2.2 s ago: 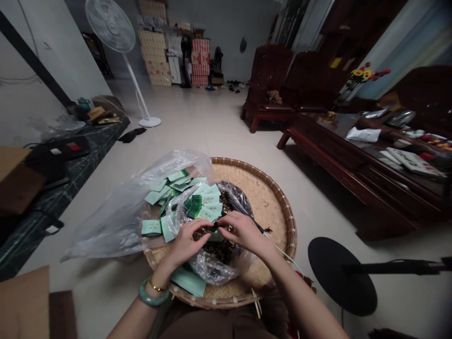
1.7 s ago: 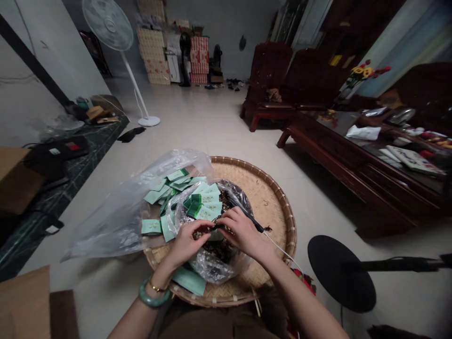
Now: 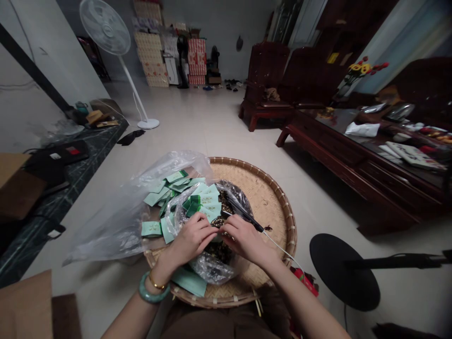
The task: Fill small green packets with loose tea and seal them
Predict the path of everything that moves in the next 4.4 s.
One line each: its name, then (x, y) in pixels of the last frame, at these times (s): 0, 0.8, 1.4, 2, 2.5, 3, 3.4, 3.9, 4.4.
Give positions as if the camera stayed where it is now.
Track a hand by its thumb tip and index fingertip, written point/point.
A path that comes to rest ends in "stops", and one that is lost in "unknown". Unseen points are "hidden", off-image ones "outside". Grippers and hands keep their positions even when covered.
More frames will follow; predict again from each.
small green tea packet: (218, 234) (215, 237) (215, 236) (214, 234) (220, 230) (221, 221) (218, 216) (217, 224) (219, 224)
left hand: (214, 234)/(220, 230) (214, 248)/(214, 235) (210, 239)/(212, 239) (209, 240)/(212, 241) (223, 234)/(221, 227) (226, 239)/(224, 230) (224, 230)/(223, 222) (221, 229)/(223, 219) (222, 227)/(224, 221)
right hand: (222, 235)/(221, 236) (226, 239)/(223, 245) (219, 234)/(212, 231) (216, 241)/(215, 239) (220, 221)/(222, 210) (226, 209)/(228, 211) (222, 213)/(223, 208) (226, 227)/(222, 225) (229, 224)/(225, 226)

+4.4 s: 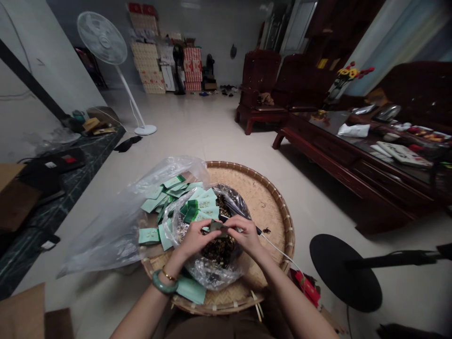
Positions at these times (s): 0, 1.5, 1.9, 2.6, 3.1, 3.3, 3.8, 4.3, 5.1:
small green tea packet: (217, 228) (211, 227) (209, 226) (209, 227) (212, 235) (213, 236) (216, 240) (216, 240) (214, 232)
left hand: (220, 231)/(222, 224) (211, 216)/(211, 214) (208, 211)/(207, 208) (211, 211)/(210, 209) (217, 217)/(215, 218) (216, 218)/(215, 223) (221, 226)/(220, 227) (218, 223)/(216, 227) (221, 231)/(219, 225)
right hand: (226, 227)/(223, 229) (217, 236)/(220, 227) (218, 235)/(217, 231) (217, 234)/(218, 227) (214, 231)/(216, 229) (215, 230)/(217, 230) (220, 223)/(224, 228) (221, 223)/(225, 228) (236, 222)/(235, 208)

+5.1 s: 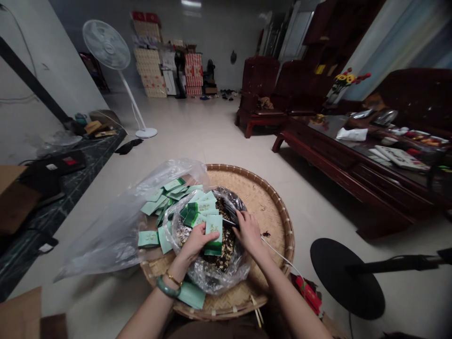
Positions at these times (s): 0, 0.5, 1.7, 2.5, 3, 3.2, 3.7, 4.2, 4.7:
small green tea packet: (213, 234) (214, 237) (216, 241) (214, 239) (216, 234) (218, 237) (218, 246) (215, 230) (207, 219)
black handheld heat sealer: (234, 215) (241, 215) (228, 223) (227, 219) (239, 220) (244, 224) stops
left hand: (221, 234)/(219, 227) (222, 238)/(219, 231) (225, 243)/(225, 237) (224, 240)/(223, 236) (224, 240)/(222, 231) (225, 237)/(224, 230) (219, 223)/(219, 231) (206, 214)/(206, 214) (201, 224)/(201, 211)
right hand: (236, 225)/(235, 210) (241, 224)/(239, 212) (233, 230)/(230, 221) (233, 227)/(230, 220) (234, 226)/(232, 218) (225, 226)/(226, 230) (226, 227)/(227, 230) (229, 221)/(229, 223) (232, 223)/(231, 223)

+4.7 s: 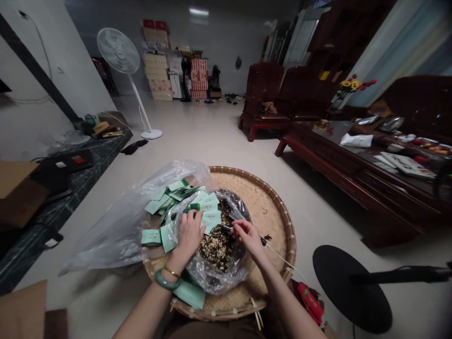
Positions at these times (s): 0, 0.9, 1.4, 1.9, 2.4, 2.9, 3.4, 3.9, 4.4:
small green tea packet: (210, 219) (205, 209) stops
small green tea packet: hidden (214, 229) (212, 241) (223, 232) (223, 226) (225, 224) (220, 224) (213, 225) (212, 227)
left hand: (203, 224)/(203, 212) (208, 225)/(208, 223) (215, 229)/(212, 227) (216, 231)/(218, 228) (210, 227)/(213, 226) (210, 225)/(212, 228) (214, 228)/(213, 210) (209, 235)/(217, 218) (213, 234)/(213, 220)
right hand: (234, 224)/(233, 225) (228, 226)/(227, 213) (227, 232)/(224, 216) (234, 229)/(229, 231) (231, 231)/(228, 233) (231, 227)/(229, 227) (232, 221)/(224, 231) (221, 218)/(213, 224) (235, 212)/(223, 216)

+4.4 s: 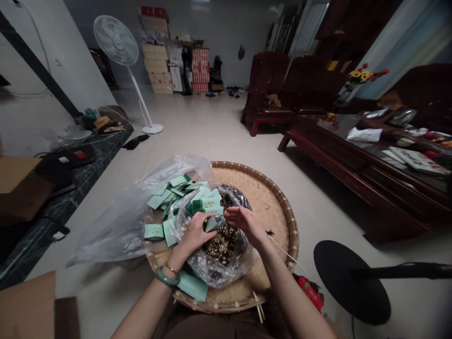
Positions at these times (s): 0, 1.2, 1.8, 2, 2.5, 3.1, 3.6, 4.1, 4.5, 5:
small green tea packet: (214, 222) (207, 221) (211, 222) (214, 222) (214, 224) (208, 220) (203, 218) (210, 221) (217, 224) (215, 224)
left hand: (216, 229)/(215, 215) (213, 226)/(207, 215) (216, 228)/(210, 216) (218, 229)/(213, 216) (219, 230)/(213, 210) (220, 228)/(207, 203) (213, 227)/(204, 203) (219, 231)/(212, 205) stops
right hand: (238, 207)/(226, 211) (226, 223)/(224, 223) (241, 205)/(233, 207) (242, 201)/(230, 202) (237, 202)/(224, 204) (237, 205)/(229, 203) (216, 247)/(209, 234) (232, 225)/(229, 218) (225, 224)/(216, 216) (232, 215)/(223, 210)

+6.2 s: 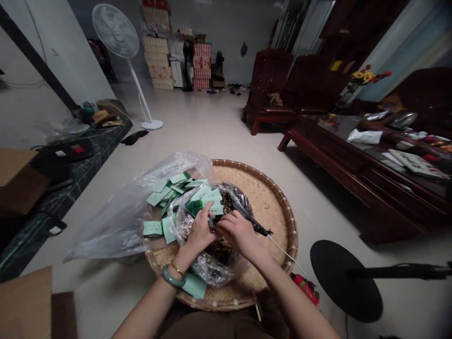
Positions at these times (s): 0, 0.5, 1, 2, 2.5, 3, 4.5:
small green tea packet: (214, 223) (222, 220) (223, 219) (224, 221) (225, 221) (229, 221) (222, 227)
left hand: (219, 228)/(213, 202) (219, 232)/(220, 222) (225, 224)/(225, 217) (224, 237)/(227, 221) (223, 235)/(221, 209) (223, 225)/(222, 221) (220, 233)/(226, 219)
right hand: (219, 228)/(216, 228) (233, 215)/(235, 219) (225, 220)/(230, 221) (230, 211)/(232, 210) (231, 207)/(234, 208) (237, 204)/(236, 209) (224, 233)/(220, 227)

